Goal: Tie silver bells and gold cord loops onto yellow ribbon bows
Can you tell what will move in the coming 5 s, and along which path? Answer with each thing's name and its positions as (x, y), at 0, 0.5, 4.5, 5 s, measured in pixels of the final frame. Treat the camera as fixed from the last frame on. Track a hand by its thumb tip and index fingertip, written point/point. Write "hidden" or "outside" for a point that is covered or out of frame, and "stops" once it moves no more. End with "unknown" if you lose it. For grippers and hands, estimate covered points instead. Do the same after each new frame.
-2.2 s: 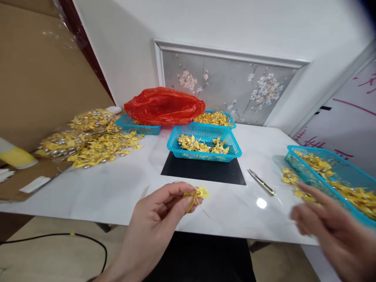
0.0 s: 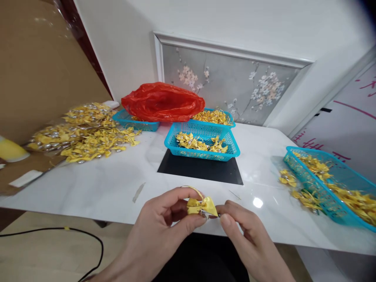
metal thread snips: (211, 215) (210, 215) (255, 191) (255, 191)
left hand: (206, 216)/(207, 204) (205, 213)/(207, 204) (75, 179)/(87, 168) (172, 198)/(185, 201)
right hand: (220, 214)/(206, 216) (218, 216)/(205, 217) (186, 219)/(185, 233) (198, 217)/(196, 236)

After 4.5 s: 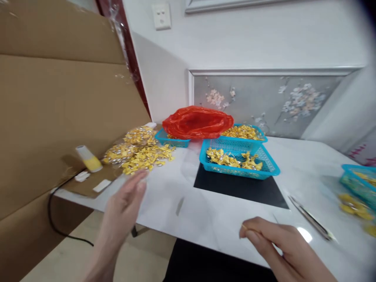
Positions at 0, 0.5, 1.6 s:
thin gold cord piece: (244, 227) (245, 221) (260, 245)
left hand: (146, 182)/(149, 174) (230, 207)/(241, 212) (255, 243)/(267, 263)
right hand: (245, 230)/(243, 246) (258, 230)/(258, 250) (273, 246)/(270, 265)

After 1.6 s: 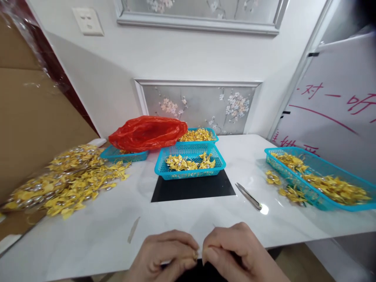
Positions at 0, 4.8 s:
left hand: (196, 255)/(205, 271) (200, 168)/(194, 177)
right hand: (204, 253)/(204, 273) (248, 212)/(236, 214)

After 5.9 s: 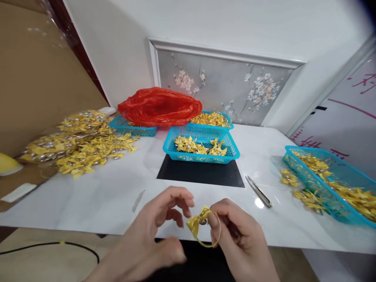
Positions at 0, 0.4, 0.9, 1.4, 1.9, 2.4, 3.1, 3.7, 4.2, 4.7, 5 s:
thin gold cord piece: hidden hidden hidden hidden hidden (213, 246) hidden hidden (212, 238) (201, 246) (194, 250)
yellow ribbon bow with silver bell and gold loop: (199, 220) (200, 215) (196, 225) (205, 226) (202, 228) (200, 222) (186, 206) (187, 208) (178, 202) (179, 203) (180, 206)
left hand: (193, 232)/(196, 202) (199, 213)/(198, 219) (201, 215)/(200, 222) (207, 221)/(203, 223) (197, 208)/(206, 212) (201, 219)/(207, 223) (183, 206)/(191, 203) (183, 209)/(190, 206) (175, 201)/(180, 198) (177, 201)/(181, 200) (177, 202)/(182, 203)
right hand: (209, 214)/(206, 228) (213, 215)/(200, 216) (215, 204)/(203, 204) (212, 214)/(208, 231) (211, 213)/(210, 230) (214, 216)/(209, 234) (215, 221)/(216, 236) (207, 209)/(207, 219) (210, 214)/(208, 220) (197, 212)/(195, 226) (194, 221)/(191, 252)

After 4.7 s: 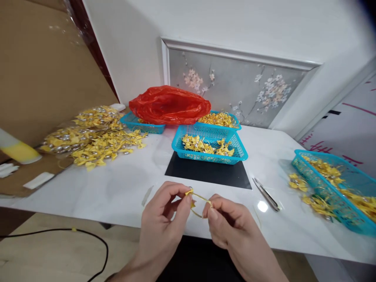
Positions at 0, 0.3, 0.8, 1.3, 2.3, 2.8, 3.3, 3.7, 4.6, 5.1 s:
thin gold cord piece: (214, 239) (207, 243) (213, 244) (220, 245) hidden hidden hidden hidden hidden hidden
yellow ribbon bow with silver bell and gold loop: (191, 197) (192, 200) (194, 203) (198, 217) (201, 224) (207, 222) (198, 212) (207, 218) (209, 211) (209, 206)
left hand: (189, 195)/(193, 195) (188, 197)/(194, 197) (190, 199)/(196, 199) (201, 205)/(199, 210) (201, 214)/(203, 210) (207, 215)/(208, 215) (201, 205)/(198, 197) (205, 205)/(203, 213) (203, 196)/(200, 198) (223, 218)/(215, 233)
right hand: (210, 206)/(206, 221) (208, 214)/(202, 244) (212, 224)/(208, 251) (232, 210)/(230, 232) (227, 208)/(227, 222) (236, 193)/(227, 196) (245, 200)/(238, 194) (216, 223)/(216, 218) (222, 207)/(216, 220) (222, 209)/(220, 223)

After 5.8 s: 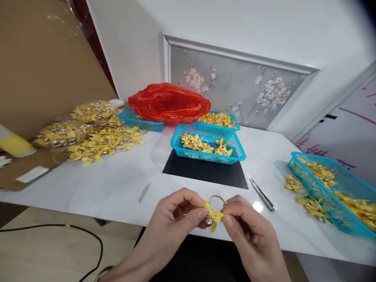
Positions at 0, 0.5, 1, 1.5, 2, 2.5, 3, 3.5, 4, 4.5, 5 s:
yellow ribbon bow with silver bell and gold loop: (212, 216) (216, 212) (215, 208) (212, 206) (211, 208) (216, 208) (220, 213) (220, 212) (221, 213) (221, 208) (222, 221)
left hand: (209, 208)/(204, 212) (212, 212)/(210, 228) (212, 210)/(205, 225) (210, 211)/(206, 226) (209, 214)/(204, 226) (215, 213)/(205, 212) (220, 202)/(212, 211) (218, 204)/(217, 207) (217, 206)/(207, 207) (219, 213)/(207, 221) (227, 210)/(219, 202)
right hand: (225, 215)/(221, 228) (222, 202)/(221, 216) (230, 198)/(223, 205) (220, 208)/(215, 221) (215, 214)/(219, 233) (227, 201)/(224, 218) (225, 202)/(223, 221) (233, 206)/(226, 208) (220, 196)/(221, 212) (224, 187)/(223, 206) (215, 200)/(214, 211)

